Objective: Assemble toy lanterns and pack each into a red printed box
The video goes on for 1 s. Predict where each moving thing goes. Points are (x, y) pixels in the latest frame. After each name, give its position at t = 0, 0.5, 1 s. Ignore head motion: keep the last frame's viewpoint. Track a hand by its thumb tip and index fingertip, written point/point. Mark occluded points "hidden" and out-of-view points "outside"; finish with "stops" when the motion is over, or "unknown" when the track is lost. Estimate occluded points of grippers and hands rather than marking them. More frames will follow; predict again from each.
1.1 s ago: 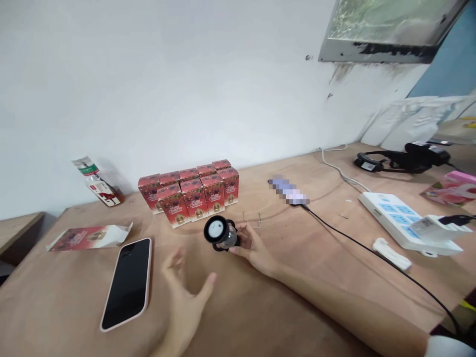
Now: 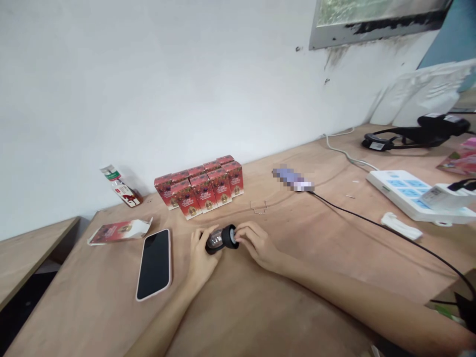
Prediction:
right hand: (238, 237)/(235, 244) (256, 211)/(253, 214) (254, 209)/(248, 209)

